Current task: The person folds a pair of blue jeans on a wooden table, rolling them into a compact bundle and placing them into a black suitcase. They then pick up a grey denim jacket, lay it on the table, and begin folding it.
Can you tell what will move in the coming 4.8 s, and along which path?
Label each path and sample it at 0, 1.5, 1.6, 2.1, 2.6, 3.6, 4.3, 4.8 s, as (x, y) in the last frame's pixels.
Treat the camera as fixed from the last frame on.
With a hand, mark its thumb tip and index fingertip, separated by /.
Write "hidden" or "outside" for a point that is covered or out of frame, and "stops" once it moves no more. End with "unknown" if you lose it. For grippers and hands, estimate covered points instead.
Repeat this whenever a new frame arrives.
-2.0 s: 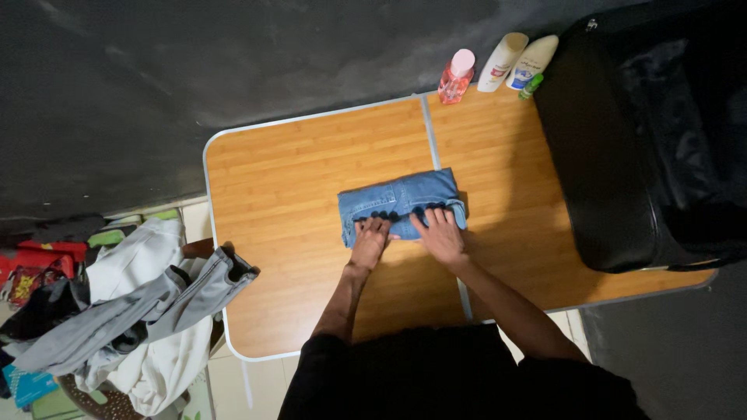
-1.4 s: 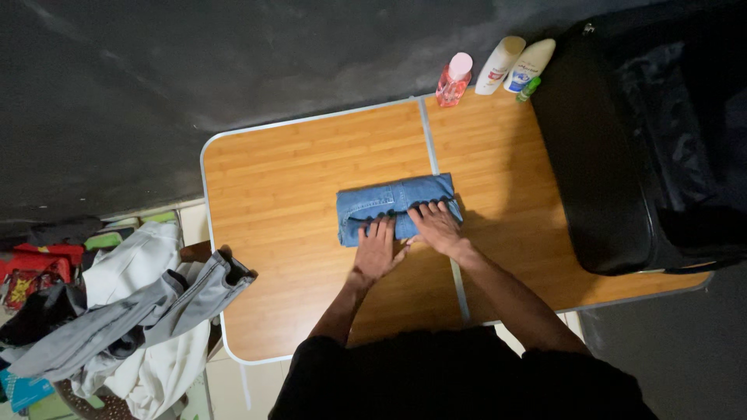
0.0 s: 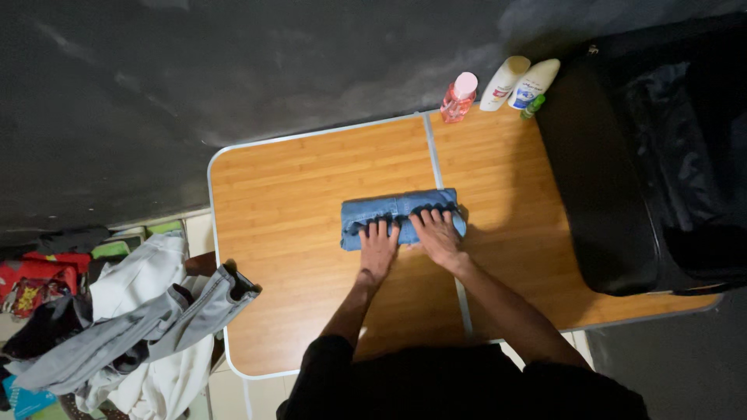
blue jeans: (402, 218) (400, 207) (400, 208) (399, 206) (397, 198) (395, 202) (381, 224) (379, 224)
left hand: (396, 239)/(394, 222) (386, 217)/(389, 199) (386, 219)/(389, 197) (385, 225)/(395, 180) (395, 220)/(384, 184) (387, 224)/(392, 179) (361, 186)/(347, 175) (386, 219)/(379, 205)
right hand: (409, 245)/(412, 215) (404, 228)/(403, 196) (405, 228)/(406, 197) (406, 229)/(406, 193) (402, 220)/(401, 182) (399, 205)/(414, 184) (386, 229)/(402, 216) (391, 224)/(400, 216)

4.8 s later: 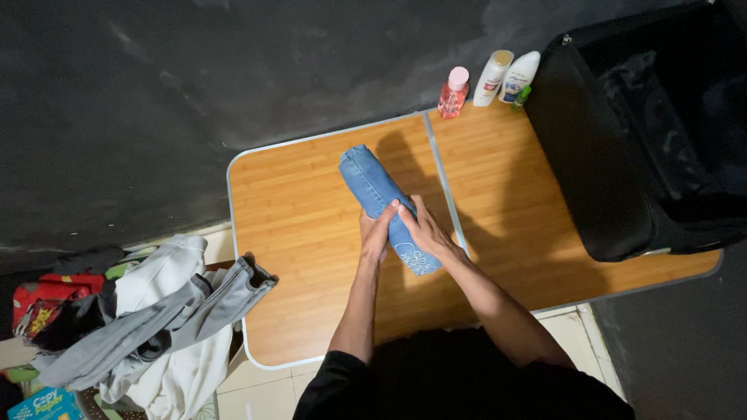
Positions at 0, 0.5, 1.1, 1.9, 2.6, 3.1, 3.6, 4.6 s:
blue jeans: (389, 209) (390, 215) (390, 226) (425, 201) (510, 192) (605, 149) outside (641, 195)
left hand: (396, 203)/(387, 193) (381, 186)/(373, 173) (364, 183)/(337, 166) (416, 189)/(400, 173) (526, 201)/(491, 162) (625, 168)/(591, 123) (734, 178)/(726, 110) (626, 219)/(636, 181)
right hand: (401, 206)/(407, 201) (402, 212)/(401, 191) (403, 220)/(400, 201) (439, 195)/(437, 173) (519, 192)/(527, 166) (610, 161)/(644, 117) outside (613, 194)/(602, 195)

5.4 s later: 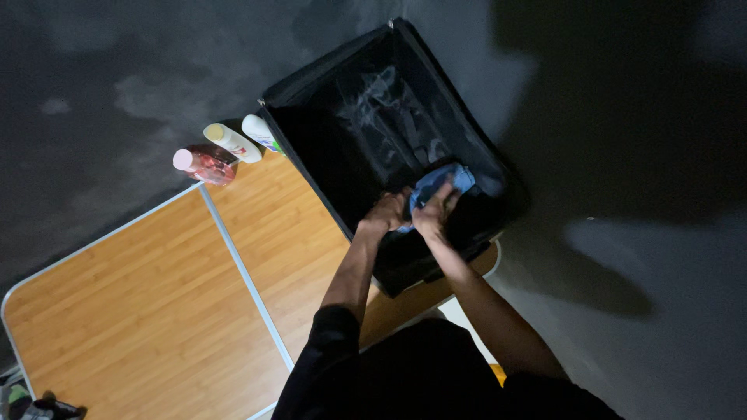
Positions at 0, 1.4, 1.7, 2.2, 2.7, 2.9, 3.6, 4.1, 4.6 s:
blue jeans: (430, 195) (427, 208) stops
left hand: (409, 225)/(411, 193) (415, 240)/(402, 224) (415, 240)/(403, 223) (409, 245)/(405, 213) (394, 241)/(394, 230) (395, 232)/(393, 226) (401, 238)/(418, 210) (403, 231)/(423, 214) (411, 225)/(408, 226)
right hand: (418, 198)/(445, 177) (413, 228)/(417, 202) (412, 227)/(416, 203) (411, 230)/(414, 207) (411, 231)/(413, 204) (411, 229)/(414, 202) (427, 233)/(424, 203) (428, 233)/(429, 201) (429, 226)/(428, 199)

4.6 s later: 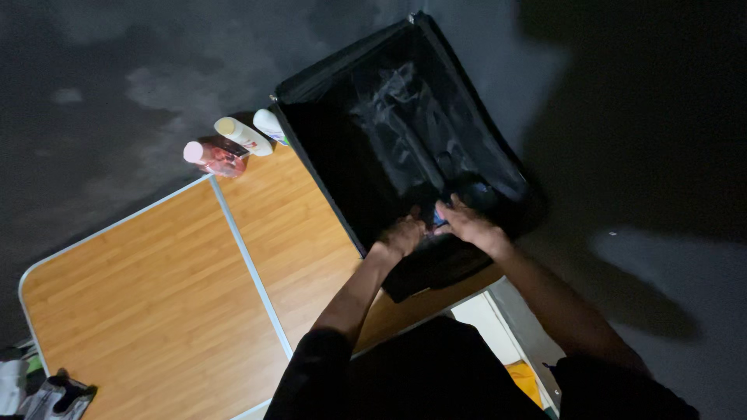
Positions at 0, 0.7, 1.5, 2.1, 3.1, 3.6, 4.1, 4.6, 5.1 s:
left hand: (420, 228)/(417, 229) (399, 243)/(432, 224) (406, 246)/(422, 222) (408, 236)/(412, 236) (393, 234)/(393, 224) (396, 243)/(394, 223) (395, 238)/(394, 227) (399, 239)/(399, 232) (407, 229)/(405, 217)
right hand: (438, 232)/(439, 203) (448, 223)/(446, 208) (448, 228)/(454, 197) (428, 230)/(451, 190) (455, 222)/(447, 190) (457, 229)/(442, 199) (463, 225)/(445, 198) (457, 221)/(448, 192) (455, 218)/(443, 194)

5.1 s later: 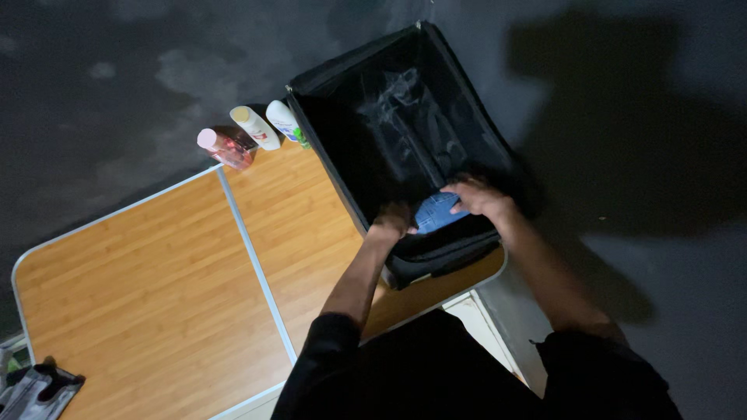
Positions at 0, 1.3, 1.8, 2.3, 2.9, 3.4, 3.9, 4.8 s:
blue jeans: (437, 211) (434, 213) (436, 213) (439, 218) (439, 222) (438, 219) (440, 217) (415, 183)
left hand: (407, 224)/(404, 213) (408, 237)/(405, 209) (408, 229)/(408, 211) (410, 237)/(418, 206) (412, 237)/(425, 215) (420, 241)/(426, 208) (417, 220)/(416, 214) (209, 273)/(185, 248)
right hand: (454, 212)/(442, 189) (455, 220)/(446, 192) (461, 224)/(450, 192) (460, 230)/(445, 198) (434, 222)/(445, 198) (441, 219)/(444, 197) (446, 203)/(457, 189) (261, 244)/(260, 215)

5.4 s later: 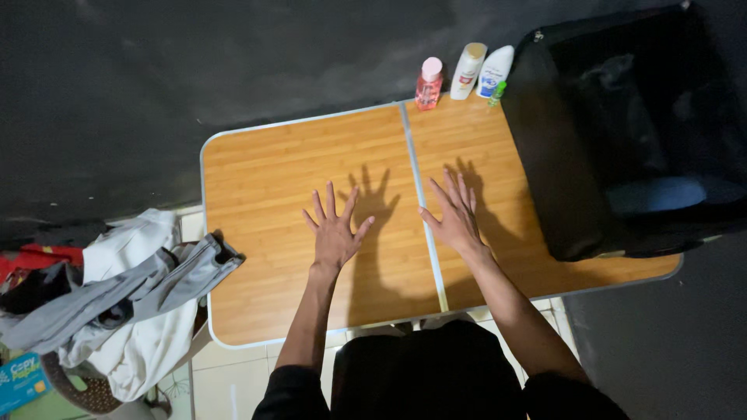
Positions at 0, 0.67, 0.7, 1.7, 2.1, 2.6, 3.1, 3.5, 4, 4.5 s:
grey denim jacket: (119, 294) (119, 294) (119, 294) (201, 205) (210, 215) (205, 214) (238, 198) (241, 195) (254, 170) (349, 142)
left hand: (372, 221)/(355, 189) (319, 235)/(305, 209) (317, 235)/(303, 210) (209, 229)/(183, 226) (223, 239)/(202, 232) (201, 231)/(200, 227) (166, 243)/(146, 260) (182, 237)/(168, 230) (202, 196)/(201, 180) (321, 169)/(326, 153)
right hand: (421, 212)/(432, 180) (368, 208)/(374, 176) (367, 207)/(373, 176) (309, 207)/(300, 174) (276, 222)/(253, 190) (281, 216)/(272, 197) (337, 194)/(330, 174) (323, 199)/(323, 184) (358, 161)/(364, 157) (471, 140)/(479, 136)

